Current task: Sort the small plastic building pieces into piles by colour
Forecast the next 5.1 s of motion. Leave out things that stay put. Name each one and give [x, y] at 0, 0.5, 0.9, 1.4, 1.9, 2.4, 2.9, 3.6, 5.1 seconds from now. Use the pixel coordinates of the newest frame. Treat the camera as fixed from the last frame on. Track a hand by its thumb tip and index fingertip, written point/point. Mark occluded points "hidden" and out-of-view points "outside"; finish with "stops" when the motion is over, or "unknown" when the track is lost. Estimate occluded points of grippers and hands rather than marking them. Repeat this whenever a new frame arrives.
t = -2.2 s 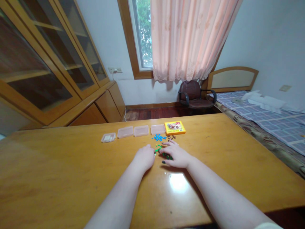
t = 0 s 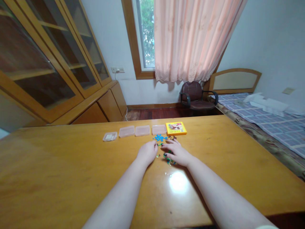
right hand: [165, 155]/[162, 149] [167, 150]/[164, 145] [169, 147]/[166, 144] [168, 147]/[167, 143] [167, 149]/[165, 144] [168, 148]/[165, 144] [168, 148]/[165, 145] [169, 147]/[166, 144] [169, 145]/[167, 146]

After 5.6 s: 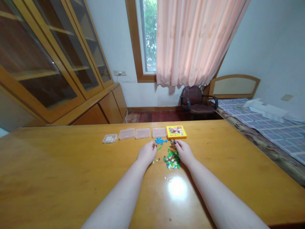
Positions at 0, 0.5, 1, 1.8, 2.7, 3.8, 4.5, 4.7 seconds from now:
left hand: [155, 147]/[156, 147] [151, 146]/[152, 146] [156, 149]/[159, 148] [157, 150]/[161, 146] [159, 151]/[164, 148] [167, 162]/[170, 154] [138, 179]/[136, 166] [126, 176]/[125, 164]
right hand: [175, 143]/[171, 144] [180, 140]/[176, 142] [177, 144]/[174, 143] [175, 151]/[170, 146] [181, 143]/[178, 141] [179, 149]/[176, 148] [178, 171]/[180, 158] [179, 171]/[181, 160]

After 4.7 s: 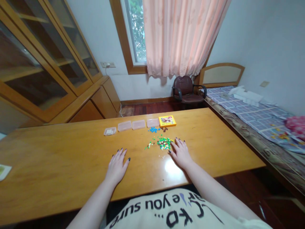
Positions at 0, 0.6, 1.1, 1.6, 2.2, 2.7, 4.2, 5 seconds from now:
right hand: [170, 151]/[172, 143] [173, 142]/[176, 136] [154, 152]/[154, 141] [155, 151]/[157, 141] [154, 146]/[157, 138] [162, 140]/[162, 133] [159, 152]/[156, 143] [149, 155]/[148, 147]

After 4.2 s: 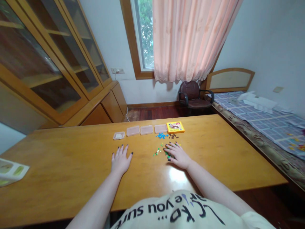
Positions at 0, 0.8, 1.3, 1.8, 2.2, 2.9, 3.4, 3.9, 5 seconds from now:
mixed heap of mostly green building pieces: [168, 153] [174, 149] [170, 154] [172, 152] [166, 152] stops
right hand: [168, 160]/[164, 150] [158, 163]/[156, 153] [166, 143]/[168, 141] [177, 154]/[177, 145] [164, 157]/[166, 145] [174, 159]/[173, 148] [174, 154]/[175, 145] [177, 151]/[177, 145] [170, 161]/[168, 150]

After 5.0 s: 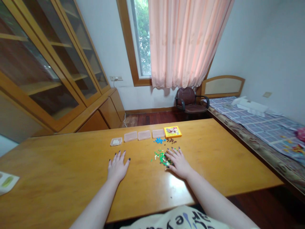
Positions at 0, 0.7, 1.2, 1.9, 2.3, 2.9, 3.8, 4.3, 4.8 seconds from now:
right hand: [167, 166]/[166, 155] [173, 158]/[171, 153] [168, 157]/[166, 150] [166, 157]/[164, 150] [163, 152]/[164, 144] [159, 149]/[160, 142] [175, 164]/[172, 158] [174, 164]/[172, 158] [174, 160]/[173, 154]

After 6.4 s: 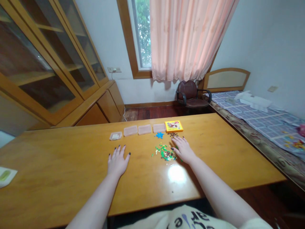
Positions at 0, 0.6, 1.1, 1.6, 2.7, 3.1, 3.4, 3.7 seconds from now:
right hand: [172, 148]/[172, 139] [167, 146]/[168, 138] [173, 162]/[171, 149] [175, 159]/[173, 151] [174, 160]/[171, 152] [176, 150]/[175, 145] [175, 154]/[172, 149] [171, 147]/[171, 141]

